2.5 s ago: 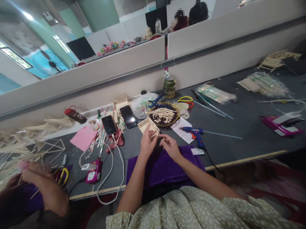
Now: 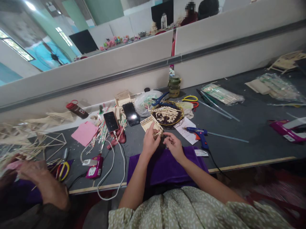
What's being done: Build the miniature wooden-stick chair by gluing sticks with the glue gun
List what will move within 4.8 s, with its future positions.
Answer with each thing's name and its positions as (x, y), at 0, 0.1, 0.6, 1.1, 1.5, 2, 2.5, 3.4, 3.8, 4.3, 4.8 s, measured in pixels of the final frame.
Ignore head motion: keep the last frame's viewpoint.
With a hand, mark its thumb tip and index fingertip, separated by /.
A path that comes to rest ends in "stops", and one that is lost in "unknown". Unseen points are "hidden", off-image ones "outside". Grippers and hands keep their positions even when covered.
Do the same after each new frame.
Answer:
short wooden stick: hidden hidden hidden hidden hidden hidden hidden (167, 126) (160, 134) (159, 133) (159, 132)
right hand: (165, 139)/(163, 135) (165, 139)/(163, 134) (165, 139)/(164, 135) (164, 138)/(163, 136) (160, 135)/(161, 137) (171, 128)/(171, 130) (168, 114)/(169, 114) (167, 128)/(167, 127) (161, 136)/(163, 135) stops

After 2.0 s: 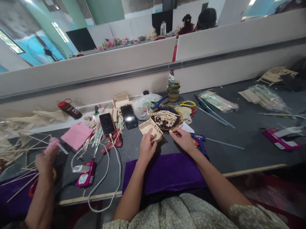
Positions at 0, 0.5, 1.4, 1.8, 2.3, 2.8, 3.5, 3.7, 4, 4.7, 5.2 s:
short wooden stick: hidden hidden (167, 131) (160, 139) (158, 137) stops
left hand: (154, 141)/(152, 128) (158, 142)/(153, 130) (158, 141)/(154, 131) (159, 141)/(156, 127) (158, 140)/(155, 125) (160, 139)/(155, 125) stops
right hand: (171, 133)/(171, 135) (168, 118)/(168, 119) (167, 133)/(167, 132) (161, 141)/(163, 140) (159, 140)/(162, 139) (161, 139)/(162, 138) (163, 139)/(162, 139) stops

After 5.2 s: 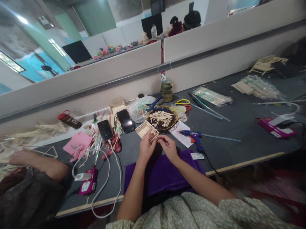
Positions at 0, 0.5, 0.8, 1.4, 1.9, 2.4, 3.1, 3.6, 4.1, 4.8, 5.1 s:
blue hot glue gun: (194, 135) (194, 135) (194, 135) (194, 135) (194, 135) (194, 135) (194, 135) (195, 135) (197, 133) (201, 131) (184, 139)
left hand: (156, 139)/(152, 129) (157, 138)/(157, 136) stops
right hand: (159, 140)/(157, 138) (160, 140)/(157, 138) (161, 139)/(159, 138) (158, 139)/(158, 141) (158, 139)/(158, 140) (169, 137)/(168, 138) (193, 138)/(198, 141) (195, 139)/(199, 140) (196, 138)/(200, 137) (197, 135)/(199, 132) (181, 145)/(180, 143)

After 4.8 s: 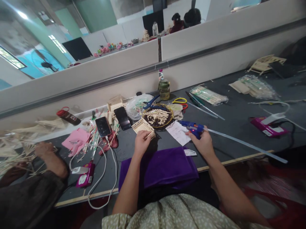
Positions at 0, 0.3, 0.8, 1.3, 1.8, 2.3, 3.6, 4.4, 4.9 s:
blue hot glue gun: (195, 128) (178, 136) (167, 137) stops
right hand: (190, 132)/(192, 130) (173, 142)/(174, 140) (166, 143)/(166, 137) (166, 143)/(166, 137) (166, 143)/(166, 138) (166, 143)/(166, 136) (166, 140)/(167, 139) stops

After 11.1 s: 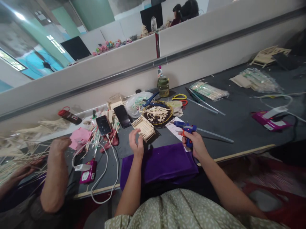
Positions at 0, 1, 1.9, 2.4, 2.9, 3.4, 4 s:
blue hot glue gun: (188, 129) (193, 129) (183, 130) (183, 130) (183, 131) (183, 133) (183, 129)
left hand: (140, 136)/(140, 131) (135, 139)/(139, 140) (134, 139)/(138, 139) (135, 140)/(130, 136) (135, 140)/(131, 135) (155, 140)/(152, 135) (164, 145)/(165, 140)
right hand: (183, 131)/(181, 133) (192, 133)/(193, 132) (183, 123)/(182, 124) (163, 120)/(163, 120) (161, 119)/(162, 121) (156, 133)/(158, 134) (185, 131)/(187, 134)

